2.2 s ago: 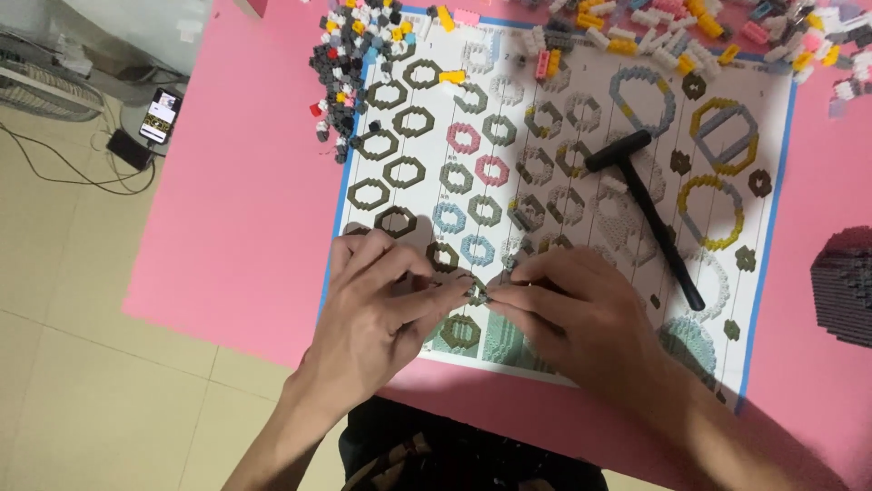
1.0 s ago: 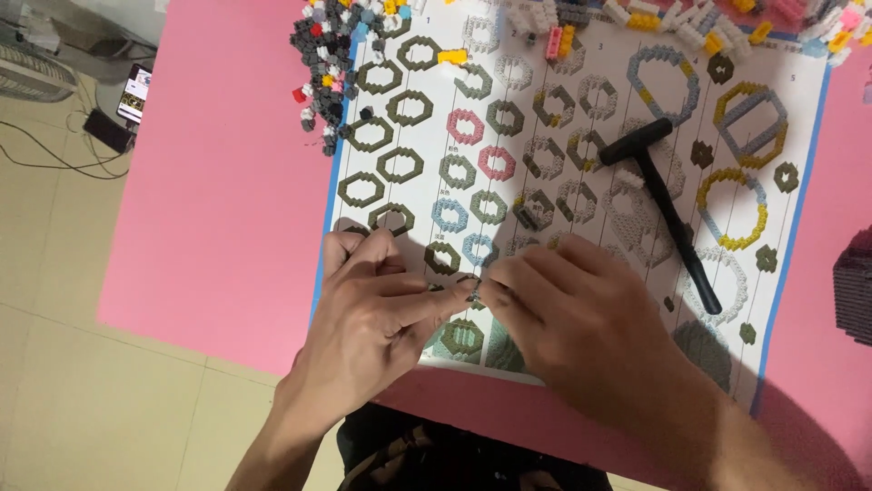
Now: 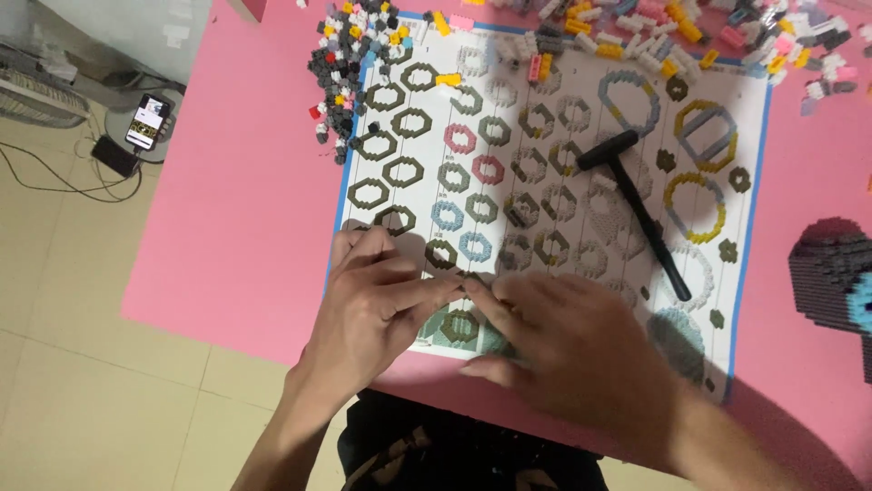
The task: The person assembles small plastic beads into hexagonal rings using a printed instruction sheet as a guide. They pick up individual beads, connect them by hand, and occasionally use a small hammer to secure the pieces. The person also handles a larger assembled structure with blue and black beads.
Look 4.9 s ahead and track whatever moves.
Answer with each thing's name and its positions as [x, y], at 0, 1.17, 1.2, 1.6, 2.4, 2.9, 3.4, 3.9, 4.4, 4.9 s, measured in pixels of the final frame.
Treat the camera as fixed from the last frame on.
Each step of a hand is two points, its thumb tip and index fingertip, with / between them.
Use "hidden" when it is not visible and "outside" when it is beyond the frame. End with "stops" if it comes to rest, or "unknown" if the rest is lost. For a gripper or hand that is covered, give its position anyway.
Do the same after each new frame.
light gray micro-brick strip: [461, 289] hidden hidden hidden [466, 307] stops
gray micro-brick strip: hidden [479, 256] [479, 256] [478, 254] [481, 278] [496, 277] stops
left hand: [452, 289]/[464, 285] [495, 280]/[492, 256] [492, 286]/[493, 251] [484, 263]/[487, 266] [490, 297]/[490, 254] [490, 289]/[495, 275] [482, 270]/[492, 276] [483, 277]/[491, 281] [480, 270]/[485, 281] [482, 270]/[485, 281]
right hand: [469, 363]/[475, 291] [523, 287]/[521, 270] [522, 287]/[519, 267] [523, 278]/[514, 265] [518, 281]/[516, 268] [517, 286]/[517, 275] [515, 286]/[518, 278] [513, 284]/[516, 279] stops

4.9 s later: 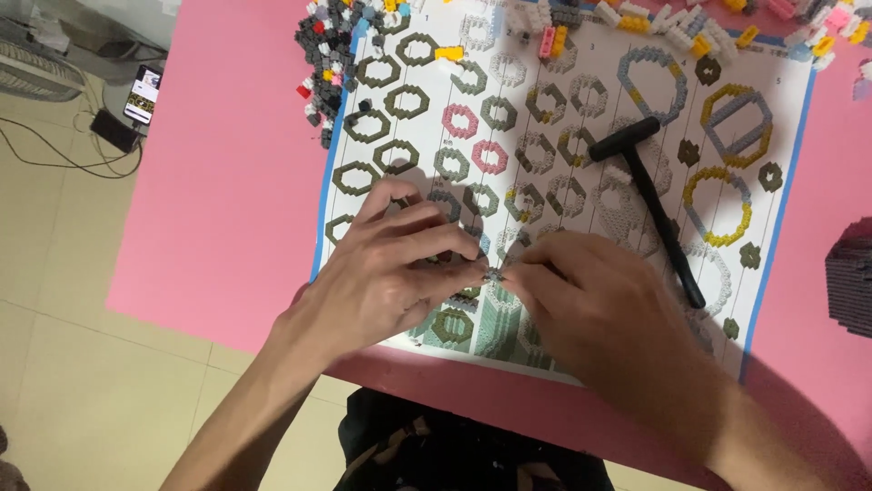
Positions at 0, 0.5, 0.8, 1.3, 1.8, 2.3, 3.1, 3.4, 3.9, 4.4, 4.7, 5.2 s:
gray micro-brick strip: [492, 274] [484, 271] [487, 275] [512, 262] [514, 261] [532, 278] [536, 290] stops
left hand: [481, 266]/[483, 279] [480, 271]/[480, 286] [474, 268]/[471, 274] [505, 278]/[508, 252] [509, 292]/[519, 252] [517, 306]/[530, 279] [519, 306]/[528, 288] [520, 313]/[529, 291] [522, 313]/[528, 295] [519, 313]/[528, 293] [523, 314]/[530, 295] [526, 310]/[532, 293]
right hand: [513, 277]/[519, 283] [541, 270]/[529, 286] [500, 281]/[510, 270] [569, 318]/[576, 296] [579, 292]/[578, 264] [563, 282]/[551, 264] [555, 295]/[544, 279] [552, 300]/[543, 282] stops

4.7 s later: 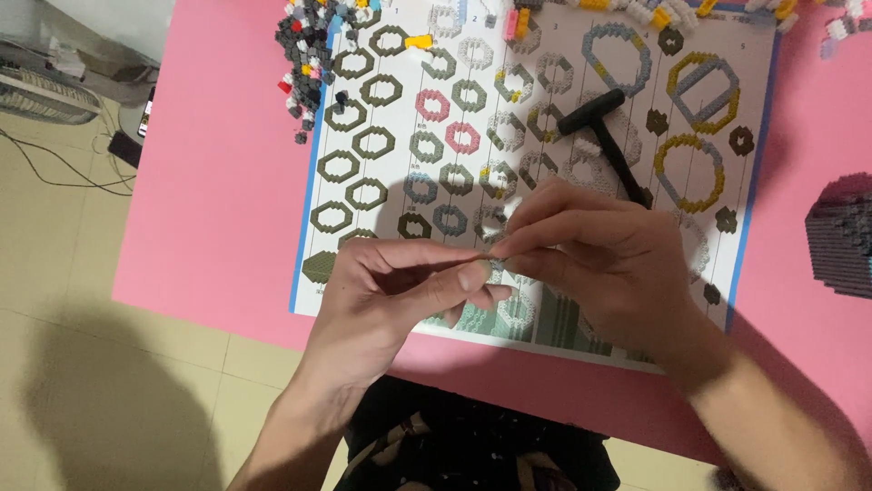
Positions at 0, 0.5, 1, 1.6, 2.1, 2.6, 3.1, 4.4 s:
gray micro-brick strip: [495, 262] [496, 260] [498, 257] [499, 255] [499, 258] [483, 255] [444, 235] [463, 254]
left hand: [483, 277]/[492, 261] [486, 274]/[495, 260] [487, 273]/[496, 256] [486, 270]/[497, 259] [493, 267]/[505, 260] [497, 279]/[498, 257] [475, 250]/[465, 258] [429, 272]/[433, 252]
right hand: [510, 266]/[501, 253] [513, 264]/[505, 251] [512, 261]/[505, 245] [511, 262]/[509, 251] [509, 259]/[509, 250] [504, 273]/[506, 247] [484, 285]/[494, 229] [454, 300]/[463, 236]

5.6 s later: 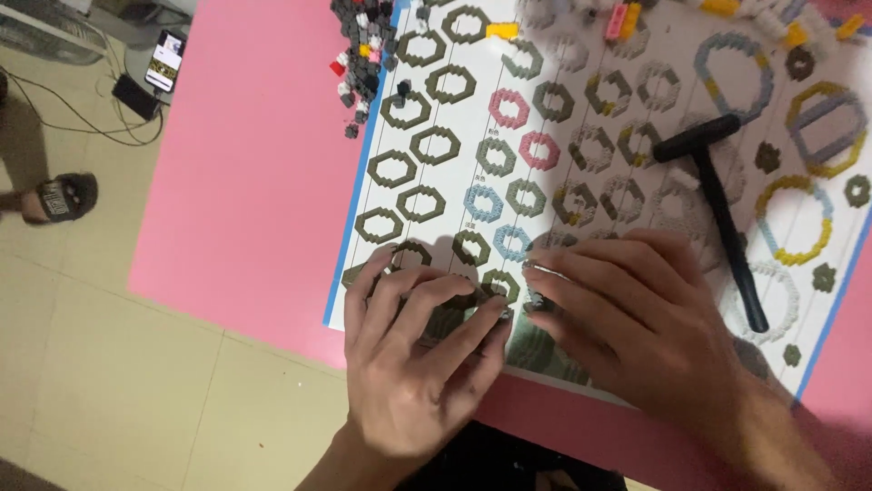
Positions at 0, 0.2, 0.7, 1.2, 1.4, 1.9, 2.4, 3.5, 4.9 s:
light gray micro-brick strip: [501, 311] [490, 301] [458, 225] [457, 218] [455, 219] [461, 227] [466, 224] [473, 229] [422, 259]
gray micro-brick strip: [533, 289] [534, 299] [539, 302] [550, 288] [548, 282] [545, 268] [554, 269] [559, 284] [559, 284]
left hand: [506, 318]/[500, 303] [493, 305]/[487, 285] [464, 245]/[411, 192] [459, 247]/[408, 181] [459, 251]/[405, 181] [470, 252]/[410, 184] [473, 253]/[410, 184] [476, 247]/[456, 202] [454, 282]/[410, 234]
right hand: [527, 309]/[530, 279] [529, 303]/[524, 273] [521, 319]/[530, 271] [536, 303]/[547, 257] [545, 281]/[549, 250] [546, 277]/[560, 255] [540, 288]/[565, 262] [535, 299]/[563, 239] [545, 322]/[559, 251]

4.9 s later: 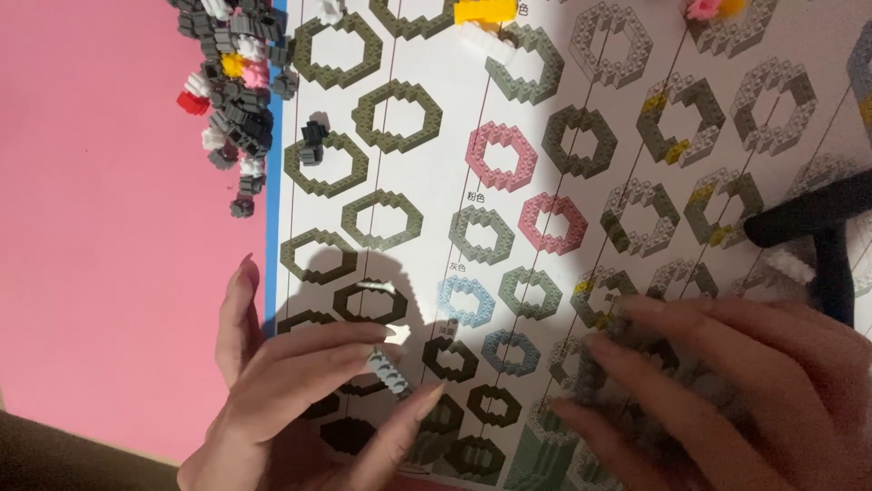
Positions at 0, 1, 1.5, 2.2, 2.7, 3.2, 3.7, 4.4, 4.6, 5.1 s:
left hand: [438, 386]/[365, 350] [448, 386]/[390, 354] [430, 384]/[377, 350] [398, 386]/[362, 374] [409, 380]/[348, 371] [408, 381]/[347, 372] [417, 386]/[376, 392] stops
right hand: [567, 425]/[591, 341] [562, 413]/[591, 337] [567, 395]/[595, 340] [560, 439]/[598, 353] [571, 446]/[598, 357] [565, 433]/[603, 353] [562, 439]/[596, 350] [568, 432]/[598, 346] stops

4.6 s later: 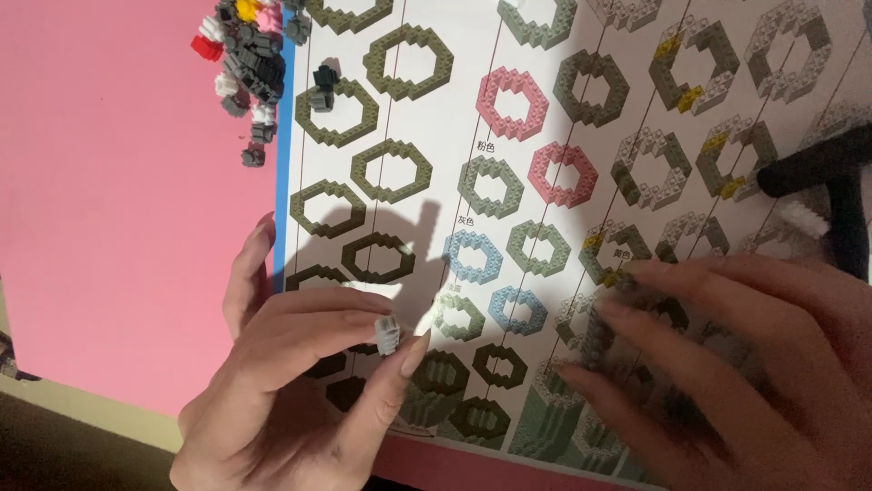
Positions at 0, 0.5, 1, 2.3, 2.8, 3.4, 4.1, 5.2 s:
light gray micro-brick strip: [387, 331] [391, 332] [396, 333] [402, 322] [514, 469] outside outside outside
left hand: [424, 335]/[383, 336] [424, 337]/[382, 335] [425, 336]/[395, 336] [421, 344]/[384, 325] [514, 472]/[470, 451] outside outside outside
right hand: [570, 393]/[604, 304] [570, 394]/[605, 304] [572, 395]/[605, 306] [566, 377]/[640, 317] [568, 460]/[613, 423] outside outside outside

